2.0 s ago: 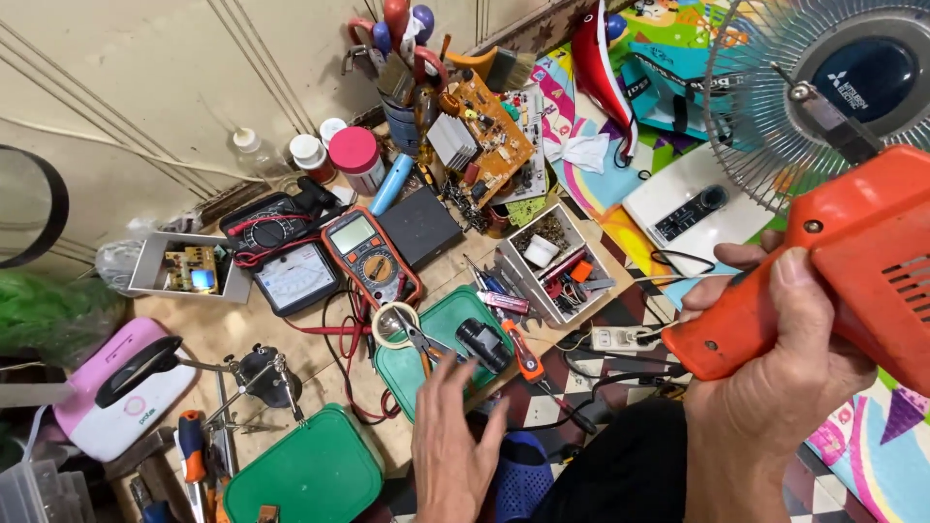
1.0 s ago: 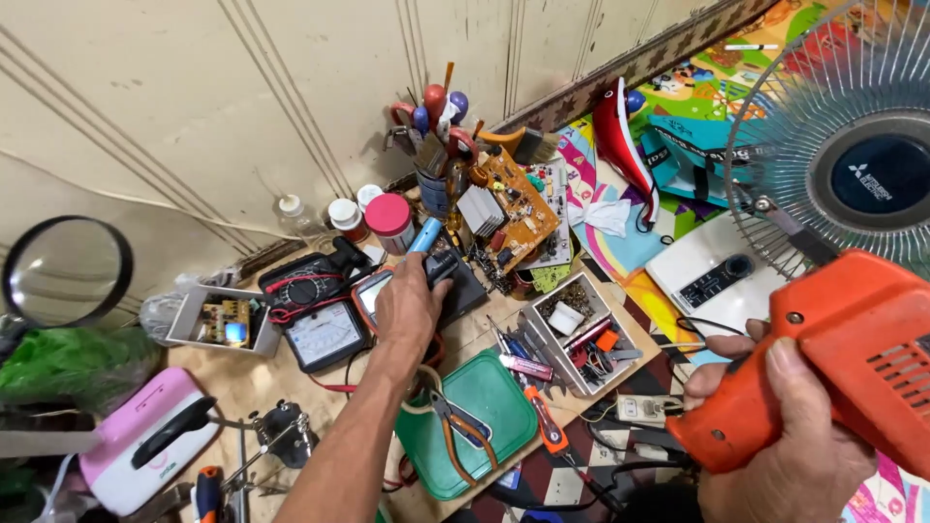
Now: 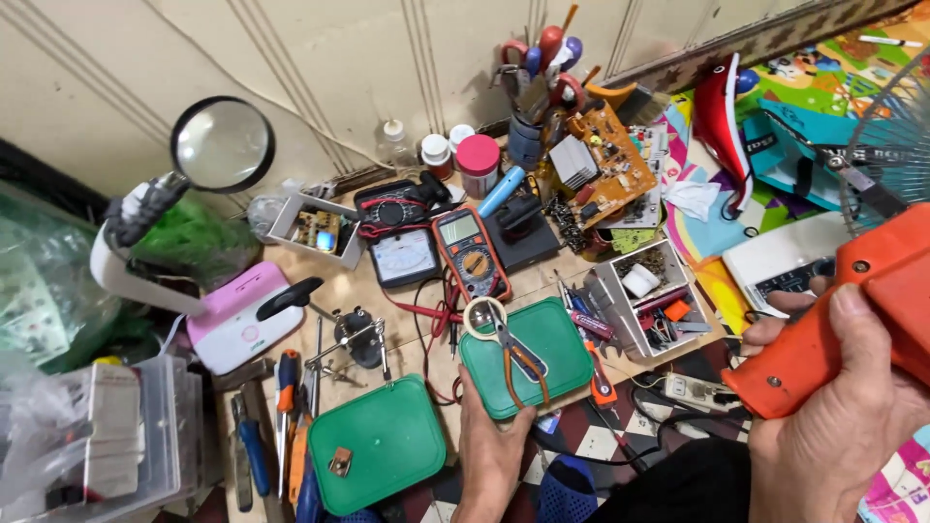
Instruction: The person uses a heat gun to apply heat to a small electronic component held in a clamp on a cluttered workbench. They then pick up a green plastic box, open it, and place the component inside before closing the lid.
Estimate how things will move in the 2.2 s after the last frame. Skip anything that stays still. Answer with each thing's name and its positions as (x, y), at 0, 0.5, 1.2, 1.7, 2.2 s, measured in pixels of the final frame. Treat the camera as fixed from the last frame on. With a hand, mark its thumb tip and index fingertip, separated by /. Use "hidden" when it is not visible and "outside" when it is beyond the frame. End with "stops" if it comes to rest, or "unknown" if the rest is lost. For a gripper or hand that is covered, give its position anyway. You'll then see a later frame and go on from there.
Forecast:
orange soldering gun: (857, 312) (852, 310) outside outside (925, 482)
plastic box with green lid: (525, 359) (520, 355) (516, 327) (502, 324) (512, 349)
left hand: (532, 404)/(454, 366) (539, 403)/(463, 340) (532, 373)/(459, 322) (515, 374)/(449, 327) (429, 428)/(443, 420)
right hand: (843, 292)/(839, 281) (832, 298)/(835, 286) (923, 324)/(920, 304) outside (829, 479)/(844, 470)

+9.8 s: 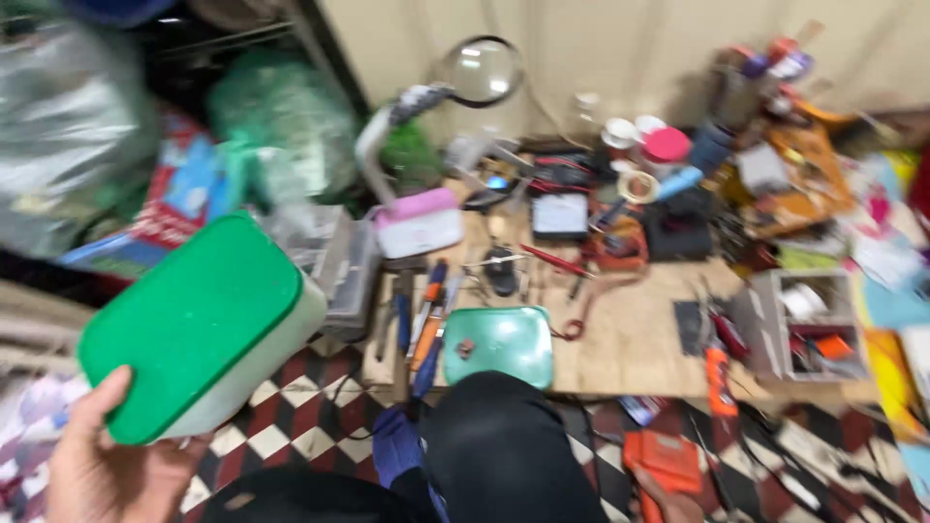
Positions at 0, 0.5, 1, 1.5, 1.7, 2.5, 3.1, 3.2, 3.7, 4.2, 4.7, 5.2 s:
plastic box with green lid: (196, 328) (234, 390) (223, 440) (297, 364) (340, 319) (314, 261) (327, 289) (329, 290) (324, 272) (314, 265) (303, 262) (299, 259)
small cardboard box with bag of parts: (308, 244) (308, 244) (307, 248) (344, 213) (348, 195) (319, 230) (287, 237) (285, 240) (261, 234) stops
left hand: (130, 371)/(151, 327) (100, 420)/(135, 408) (101, 477)/(123, 479) (159, 378)/(185, 401) (229, 337)/(254, 334) (262, 290)/(285, 297) (231, 304)/(272, 306) (227, 311)/(257, 316) (279, 302)/(187, 277) (267, 298)/(188, 278) (219, 292)/(211, 289) (224, 276)/(225, 275)

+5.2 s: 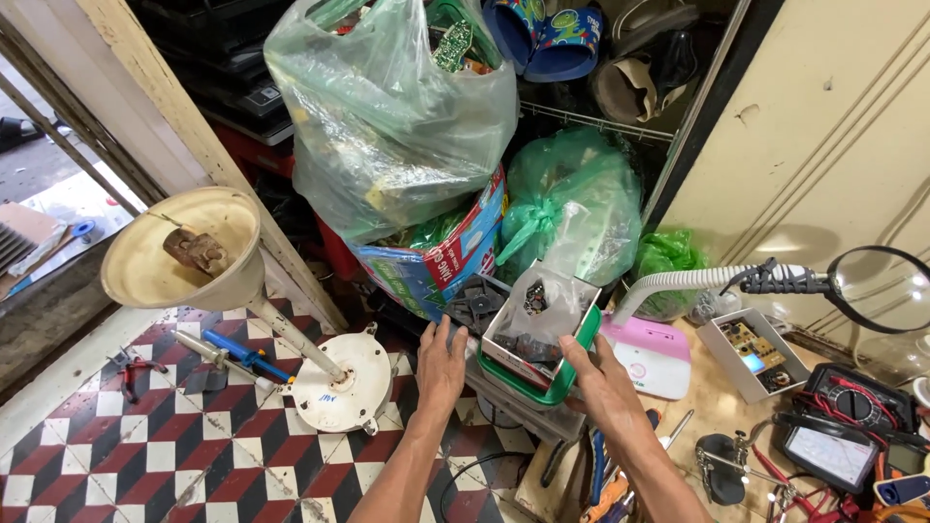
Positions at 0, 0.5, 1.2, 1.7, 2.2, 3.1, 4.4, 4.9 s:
clear plastic storage bin: (513, 360) (520, 366) (520, 366) (519, 366) (520, 364) (520, 380) stops
left hand: (462, 332)/(445, 318) (420, 364)/(403, 347) (474, 417)/(472, 417) (559, 437)/(526, 428) (565, 442)/(528, 427) (494, 403)/(466, 355) (568, 396)/(492, 303) (549, 414)/(480, 308)
right hand: (565, 333)/(595, 328) (591, 329)/(625, 338) (611, 397)/(632, 374) (597, 359)/(606, 344) (593, 359)/(610, 344) (596, 374)/(611, 359) (554, 397)/(570, 353) (573, 396)/(586, 368)

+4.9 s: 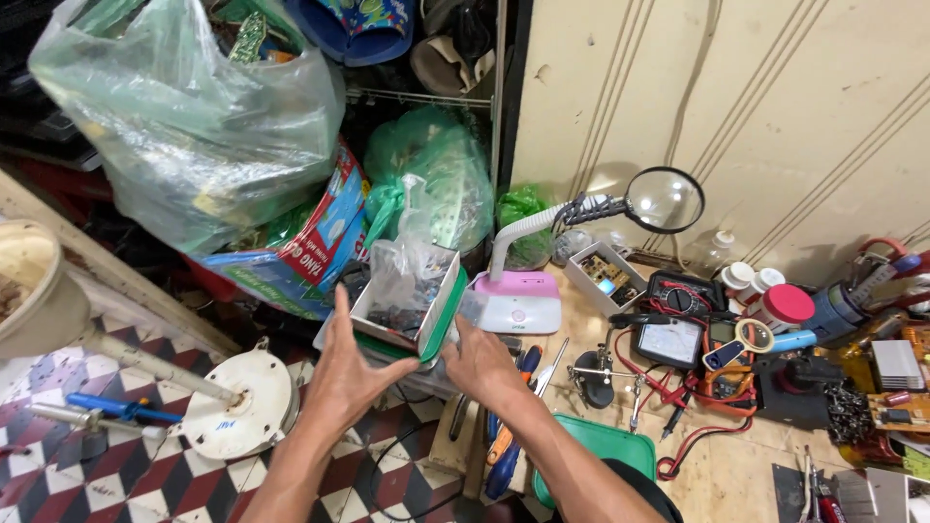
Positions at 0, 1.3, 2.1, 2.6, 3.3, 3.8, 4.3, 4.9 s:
left hand: (418, 367)/(338, 288) (342, 407)/(303, 364) (333, 392)/(332, 369) (331, 366)/(321, 348) (403, 287)/(409, 251) (420, 264)/(405, 223) (419, 279)/(414, 290) (401, 277)/(411, 264)
right hand: (440, 346)/(454, 320) (469, 404)/(471, 375) (450, 405)/(449, 377) (442, 382)/(443, 330) (428, 373)/(437, 310) (436, 351)/(448, 297) stops

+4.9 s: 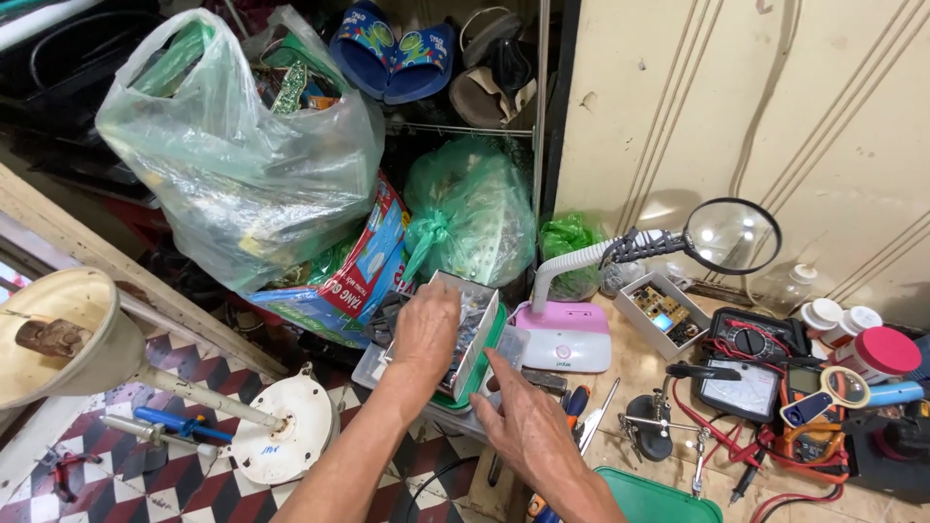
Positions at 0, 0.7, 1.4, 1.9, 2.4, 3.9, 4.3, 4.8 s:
left hand: (440, 314)/(451, 301) (464, 307)/(458, 302) (454, 307)/(463, 301) (461, 320)/(468, 290) (427, 338)/(463, 300) (476, 305)/(463, 304) (460, 310)/(462, 315) (458, 333)/(459, 322)
right hand: (474, 400)/(488, 345) (450, 400)/(468, 337) stops

